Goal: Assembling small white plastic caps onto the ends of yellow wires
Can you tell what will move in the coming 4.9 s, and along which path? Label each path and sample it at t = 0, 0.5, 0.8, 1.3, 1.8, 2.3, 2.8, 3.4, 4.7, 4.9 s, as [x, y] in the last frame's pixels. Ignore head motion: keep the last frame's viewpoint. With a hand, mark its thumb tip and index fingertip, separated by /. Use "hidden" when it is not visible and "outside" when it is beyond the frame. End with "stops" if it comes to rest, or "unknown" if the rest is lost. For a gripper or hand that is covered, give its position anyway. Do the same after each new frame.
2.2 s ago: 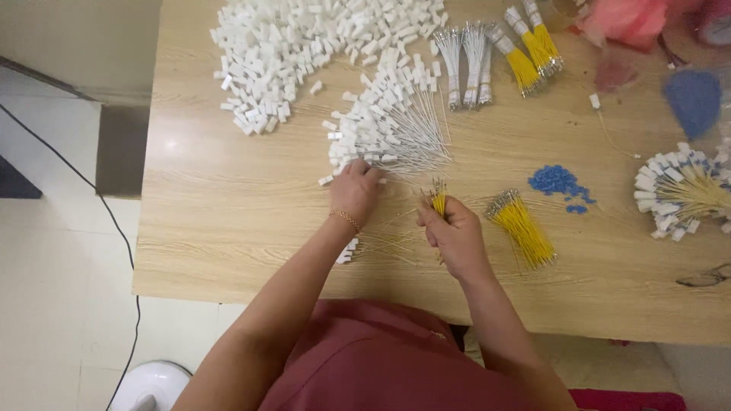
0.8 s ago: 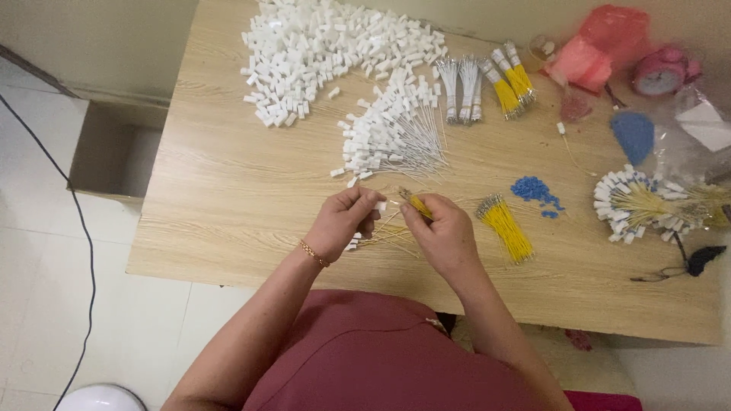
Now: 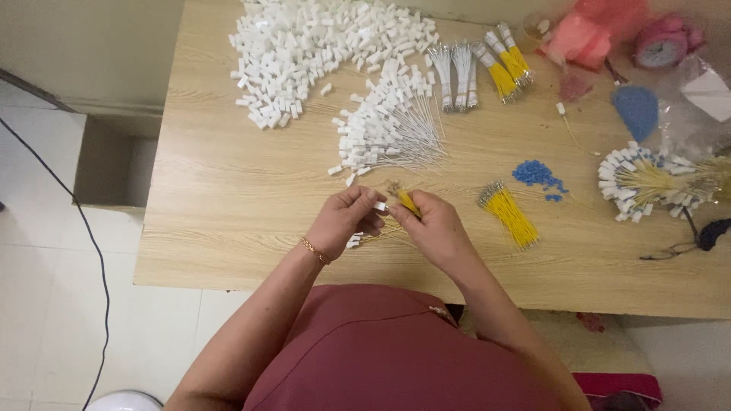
bunch of yellow wires: [405, 201] [397, 205] [391, 204] [487, 171] [456, 173] [443, 180] [421, 192] [426, 195] [422, 201] [417, 199]
white plastic cap with wire: hidden hidden hidden hidden hidden [392, 178] [389, 186] [386, 197] [395, 201] [391, 201]
left hand: [375, 190]/[383, 200] [377, 200]/[381, 206] [372, 203]/[375, 209] [380, 182]/[379, 174] [391, 157]/[394, 154] [393, 185]/[401, 170] [395, 198]/[395, 194] [380, 195]/[380, 179] [387, 199]/[388, 186] [384, 198]/[385, 186]
right hand: [394, 207]/[399, 215] [391, 212]/[399, 213] [389, 211]/[394, 218] [478, 170]/[469, 170] [447, 174]/[446, 185] [431, 182]/[436, 199] [411, 194]/[415, 214] [402, 201]/[413, 203] [407, 210]/[412, 208] [402, 204]/[410, 207]

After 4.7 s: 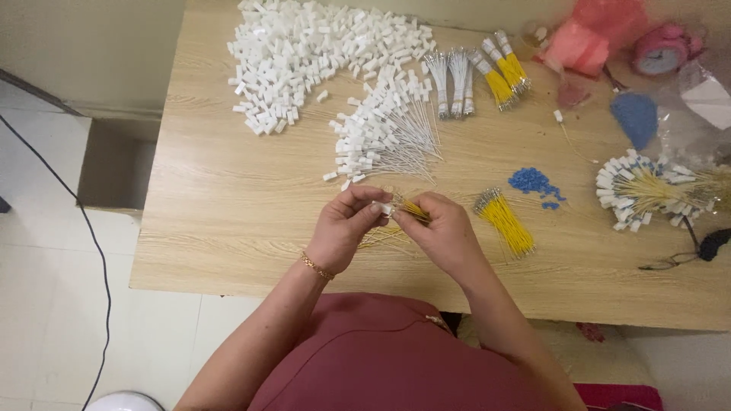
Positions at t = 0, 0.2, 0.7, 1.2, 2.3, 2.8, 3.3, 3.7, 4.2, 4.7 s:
bunch of yellow wires: [412, 209] [408, 207] [394, 205] [425, 178] [414, 188] [415, 197] [421, 197] [413, 201] stops
left hand: [379, 206]/[380, 193] [376, 206]/[377, 193] [370, 206]/[372, 197] [361, 210]/[363, 201] [389, 187]/[395, 178] [387, 199]/[389, 195] [380, 203]/[380, 189] stops
right hand: [398, 218]/[402, 216] [393, 212]/[401, 215] [387, 214]/[392, 210] [418, 185]/[413, 187] [406, 190]/[407, 197] [405, 204]/[407, 209] [408, 199]/[408, 203] [403, 207]/[403, 207] [403, 208]/[402, 215] [397, 204]/[401, 207]

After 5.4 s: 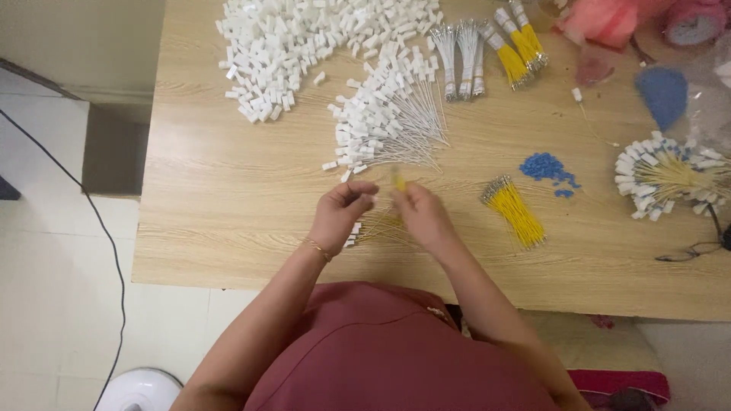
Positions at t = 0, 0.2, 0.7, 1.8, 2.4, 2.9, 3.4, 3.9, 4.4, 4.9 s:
bunch of yellow wires: [401, 185] [455, 163] [447, 168] [410, 193] [427, 195] [421, 198] [416, 194] [412, 196] [408, 195] [403, 195]
white plastic cap with wire: [369, 199] [356, 209] [350, 202] hidden hidden hidden hidden hidden hidden hidden
white plastic cap with wire: hidden hidden [362, 132] hidden [381, 190] [381, 193] [380, 190] [383, 196] [382, 198] [384, 203]
left hand: [371, 200]/[373, 188] [354, 205]/[364, 201] [362, 136]/[364, 129] [392, 185]/[393, 178] [383, 192]/[383, 174] [382, 194]/[382, 178] [379, 191]/[378, 173] [382, 194]/[383, 179] [380, 198]/[380, 183] [385, 200]/[384, 187]
right hand: [396, 196]/[393, 204] [447, 165]/[436, 171] [440, 172]/[441, 178] [408, 194]/[406, 202] [413, 198]/[411, 203] [407, 201]/[406, 208] [401, 195]/[401, 204] [401, 199]/[401, 206] [396, 203]/[398, 204] [396, 205]/[401, 207]

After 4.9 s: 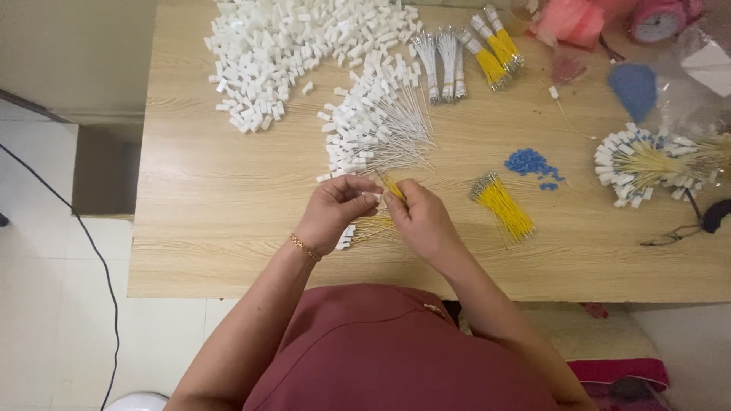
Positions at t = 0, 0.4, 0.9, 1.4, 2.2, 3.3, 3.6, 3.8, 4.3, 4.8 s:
bunch of yellow wires: [394, 190] [387, 194] [449, 167] [429, 172] [409, 193] [411, 194] [412, 194] [409, 194] [405, 192] [396, 194]
left hand: [377, 196]/[375, 184] [373, 206]/[370, 191] [362, 177]/[365, 169] [368, 157]/[366, 157] [384, 187]/[388, 184] [366, 190]/[369, 176] [365, 186]/[370, 183] [369, 187]/[373, 186] [367, 186]/[369, 185] [367, 190]/[368, 190]
right hand: [388, 200]/[393, 202] [382, 204]/[383, 206] [446, 168]/[440, 171] [426, 173]/[423, 181] [394, 196]/[396, 197] [392, 201]/[395, 197] [393, 199]/[395, 194] [394, 199]/[395, 199] [396, 203]/[396, 203] [390, 200]/[390, 198]

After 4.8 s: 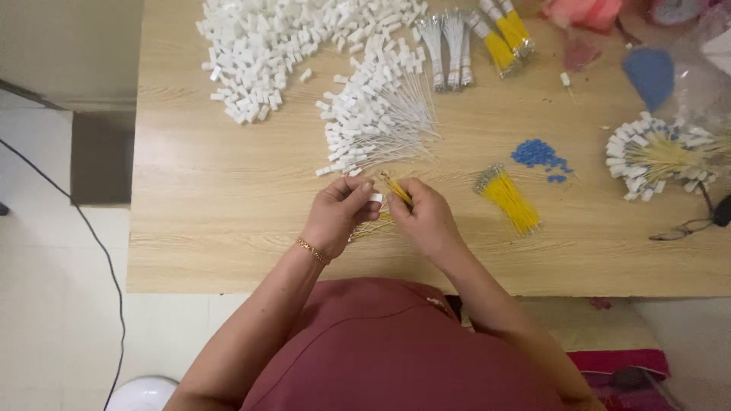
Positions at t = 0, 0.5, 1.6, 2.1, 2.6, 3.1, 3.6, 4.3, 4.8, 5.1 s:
bunch of yellow wires: [399, 191] [388, 189] [439, 158] [415, 178] [401, 183] [406, 188] [412, 182] [413, 189] stops
white plastic cap with wire: hidden hidden hidden hidden [356, 174] hidden hidden hidden [368, 186] [372, 189]
left hand: [369, 186]/[370, 185] [365, 187]/[366, 187] [352, 179]/[351, 174] [351, 167]/[347, 160] [359, 180]/[364, 165] [379, 188]/[379, 182] [380, 185]/[382, 179] [383, 187]/[383, 180] [372, 190]/[371, 170] [374, 195]/[371, 173]
right hand: [392, 198]/[393, 195] [382, 197]/[383, 196] [432, 158]/[424, 163] [407, 179]/[404, 182] [397, 183]/[392, 193] [392, 188]/[393, 197] [401, 181]/[398, 195] [393, 193]/[398, 199] stops

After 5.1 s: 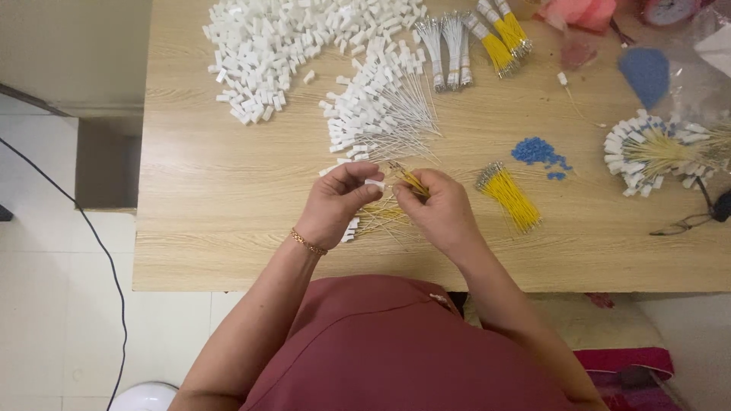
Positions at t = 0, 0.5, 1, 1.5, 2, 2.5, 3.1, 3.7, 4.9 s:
bunch of yellow wires: [413, 183] [410, 184] [400, 188] [396, 188] [393, 193] [436, 161] [419, 173] [414, 176] [418, 183]
white plastic cap with wire: [376, 184] [376, 187] [374, 193] [374, 192] [375, 199] [355, 204] hidden hidden hidden
white plastic cap with wire: hidden hidden hidden hidden hidden hidden hidden [369, 148] [383, 187]
left hand: [378, 190]/[374, 168] [376, 190]/[373, 171] [372, 194]/[369, 178] [370, 191]/[369, 177] [375, 199]/[371, 186] [353, 202]/[358, 194] [363, 155]/[363, 149] [367, 151]/[372, 148] [387, 185]/[389, 178]
right hand: [398, 192]/[403, 191] [396, 196]/[398, 197] [391, 196]/[396, 192] [391, 194]/[396, 190] [388, 202]/[391, 197] [430, 164]/[425, 170] [419, 177]/[414, 181] [413, 179]/[410, 184] [396, 188]/[401, 184]

